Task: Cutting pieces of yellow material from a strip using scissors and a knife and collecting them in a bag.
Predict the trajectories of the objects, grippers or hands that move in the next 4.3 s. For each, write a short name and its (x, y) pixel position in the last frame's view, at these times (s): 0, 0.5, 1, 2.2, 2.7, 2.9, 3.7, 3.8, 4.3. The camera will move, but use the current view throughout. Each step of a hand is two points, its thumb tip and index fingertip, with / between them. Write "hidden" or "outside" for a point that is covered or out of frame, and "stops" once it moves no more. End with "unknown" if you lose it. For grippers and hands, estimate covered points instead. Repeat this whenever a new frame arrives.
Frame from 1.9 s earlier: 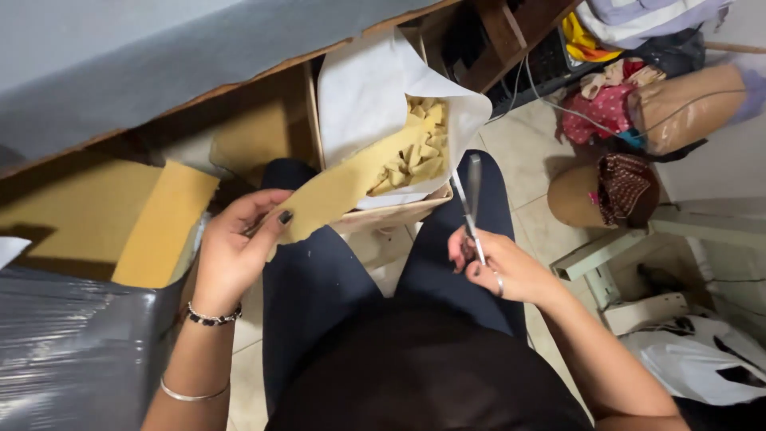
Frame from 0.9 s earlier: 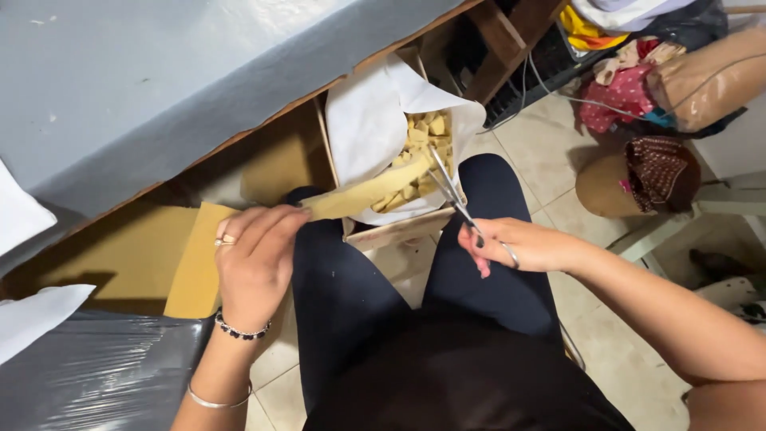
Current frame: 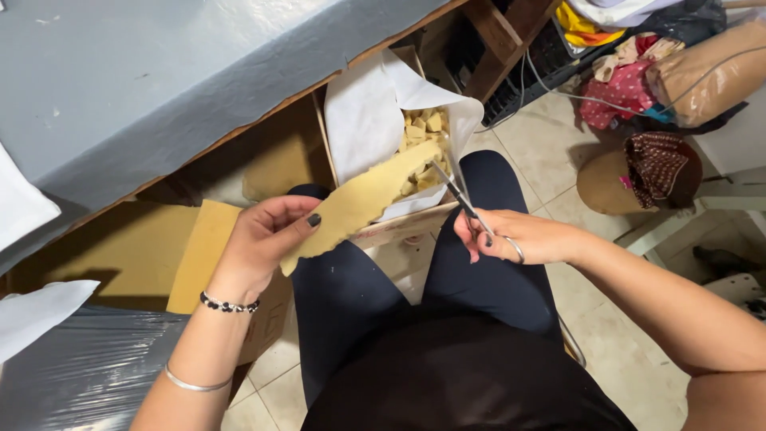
metal scissors: (466, 206) (451, 200) (447, 199) (454, 206) (446, 209) (459, 203) (468, 166) (473, 143) (464, 192)
narrow yellow foam strip: (361, 201) (358, 206) (363, 207) (363, 189) (388, 209) (369, 193) (378, 171) (384, 161) (414, 120)
left hand: (320, 217)/(319, 202) (323, 217)/(322, 203) (335, 218)/(335, 202) (337, 196)/(339, 178) (366, 220)/(365, 199) (346, 198)/(349, 180) (350, 182)/(347, 155) (360, 177)/(350, 146) (423, 163)/(412, 151)
right hand: (474, 236)/(467, 247) (447, 222)/(473, 247) (449, 226)/(461, 247) (457, 229)/(463, 251) (441, 233)/(454, 253) (464, 225)/(468, 247) (466, 198)/(457, 210) (446, 197)/(446, 169) (438, 220)/(442, 210)

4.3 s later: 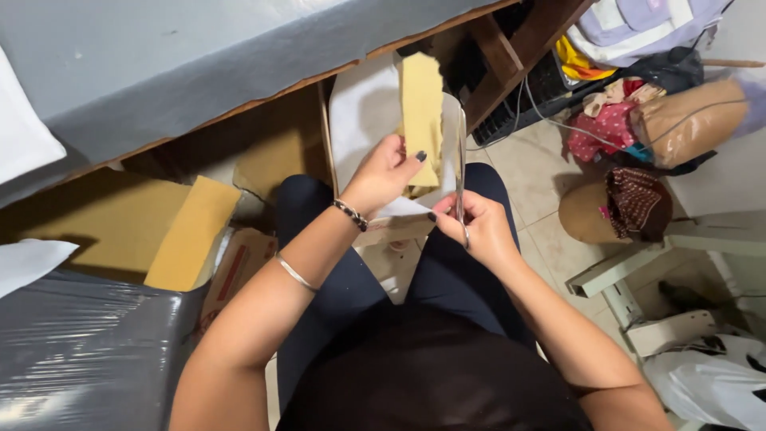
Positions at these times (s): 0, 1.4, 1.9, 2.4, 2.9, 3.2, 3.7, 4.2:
metal scissors: (461, 194) (430, 214) (430, 216) (432, 208) (443, 205) (443, 202) (433, 207) (447, 202)
narrow yellow foam strip: (420, 120) (346, 175) (363, 191) (355, 184) (369, 176) (360, 172) (376, 186) (385, 173)
left hand: (424, 162)/(415, 150) (392, 191)/(375, 159) (400, 196)/(361, 171) (342, 206)/(309, 181) (352, 192)/(330, 156) (341, 186)/(316, 157) (375, 212)/(343, 191) (369, 187)/(351, 152)
right hand: (433, 218)/(438, 209) (427, 259)/(440, 263) (434, 252)/(428, 260) (429, 246)/(437, 259) (442, 247)/(458, 253) (447, 239)/(460, 256) (429, 235)/(437, 254) (447, 239)/(459, 244)

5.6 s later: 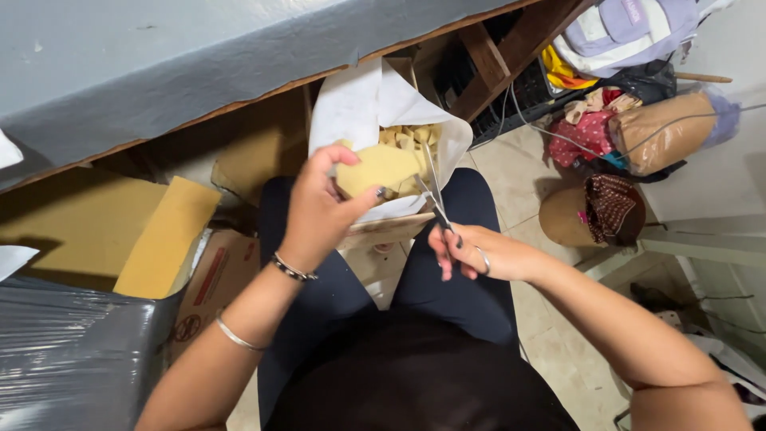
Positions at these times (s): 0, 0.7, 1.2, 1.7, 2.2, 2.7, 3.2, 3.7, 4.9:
narrow yellow foam strip: (377, 171) (386, 175) (383, 172) (386, 174) (391, 182) (396, 180) (398, 183) (388, 168) (322, 141)
left hand: (374, 190)/(349, 157) (388, 201)/(364, 173) (387, 195)/(365, 170) (385, 195)/(372, 166) (375, 191)/(378, 159) (375, 194)/(391, 167) (386, 193)/(389, 164) (372, 187)/(372, 148) (336, 145)/(335, 134)
right hand: (448, 229)/(441, 254) (441, 230)/(436, 259) (445, 229)/(441, 258) (434, 238)/(443, 261) (430, 247)/(447, 265) (429, 243)/(448, 261) (432, 250)/(446, 257) (445, 237)/(449, 261) (466, 231)/(438, 250)

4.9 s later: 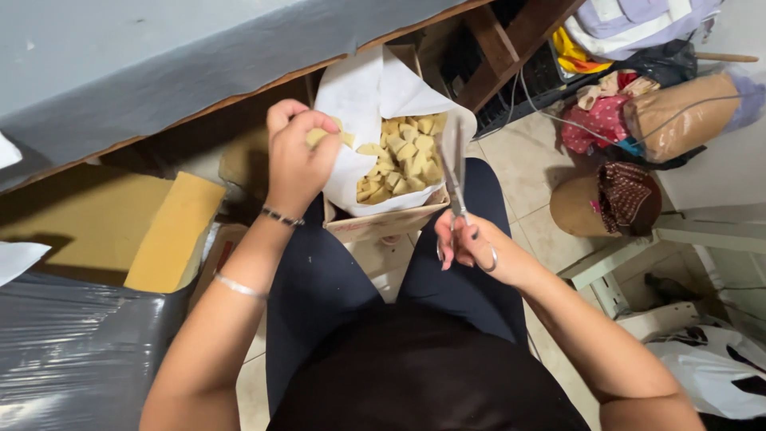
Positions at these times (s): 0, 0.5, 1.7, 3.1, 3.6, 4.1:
metal scissors: (456, 198) (496, 199) (429, 223) (411, 204) stops
narrow yellow foam strip: (321, 134) hidden (397, 162) (370, 157) (387, 157) (389, 152)
left hand: (335, 138)/(334, 126) (354, 136)/(350, 143) (398, 185)/(388, 148) (353, 171)/(362, 143) (365, 167)/(377, 145) (372, 167)/(373, 150)
right hand: (469, 223)/(441, 243) (497, 234)/(470, 236) (429, 261)/(416, 259) (408, 228)/(410, 250) (404, 225)/(412, 244) (406, 218)/(405, 240)

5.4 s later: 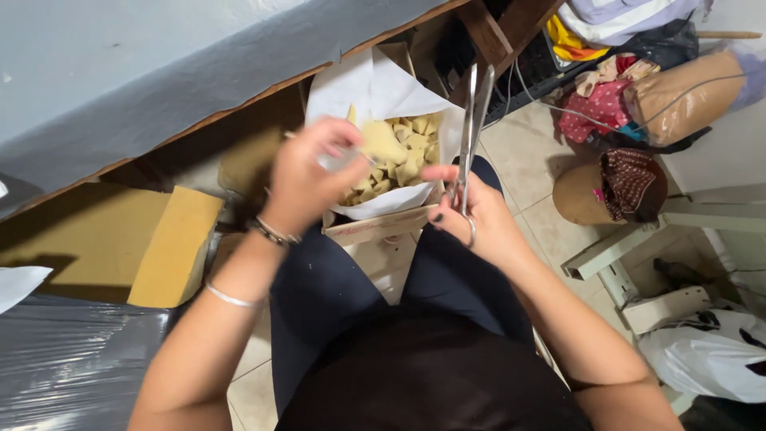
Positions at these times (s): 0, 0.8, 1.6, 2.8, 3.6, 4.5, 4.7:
metal scissors: (466, 156) (526, 165) (465, 162) (410, 197) (418, 194) (419, 200) (422, 203)
narrow yellow foam strip: (382, 142) (483, 180) (436, 191) (373, 156) (375, 154) (382, 163) (377, 159)
left hand: (369, 160)/(363, 140) (361, 125)/(358, 114) (367, 195)/(373, 188) (364, 167)/(358, 146) (372, 160)/(363, 136) (368, 159)/(373, 163) (367, 152)/(366, 155)
right hand: (425, 213)/(428, 179) (485, 185)/(484, 185) (438, 202)/(439, 181) (407, 235)/(414, 237) (420, 209)/(427, 238) (413, 217)/(440, 244) (419, 216)/(442, 242)

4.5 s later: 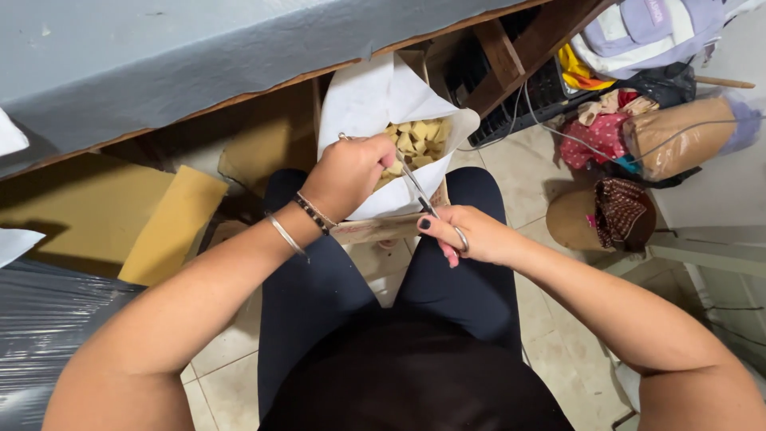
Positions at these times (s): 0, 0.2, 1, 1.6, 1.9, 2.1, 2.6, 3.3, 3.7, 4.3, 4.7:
metal scissors: (426, 205) (428, 208) (429, 202) (434, 175) (457, 184) (466, 179) (522, 211) (494, 242) (447, 273) (439, 277) (422, 257)
white fabric bag: (393, 135) (393, 135) (393, 135) (385, 139) (387, 141) (390, 146) (464, 204) stops
wide rough yellow foam strip: hidden hidden hidden hidden hidden outside outside outside (280, 66) (252, 109) (278, 120)
left hand: (380, 160)/(385, 164) (379, 153)/(378, 155) (392, 155)/(384, 156) (400, 232)/(398, 236) (400, 235)/(404, 234) (408, 228)/(403, 219) outside outside (380, 216)/(336, 143) (405, 248)/(366, 178) (402, 240)/(370, 177)
right hand: (419, 220)/(442, 250) (425, 220)/(444, 248) (420, 217)/(448, 247) (427, 202)/(430, 187) (442, 209)/(448, 202) (448, 205)/(450, 191) (502, 247)/(481, 230) (477, 290)/(467, 271) (417, 331)/(434, 260) (411, 327)/(432, 253) (403, 309)/(430, 273)

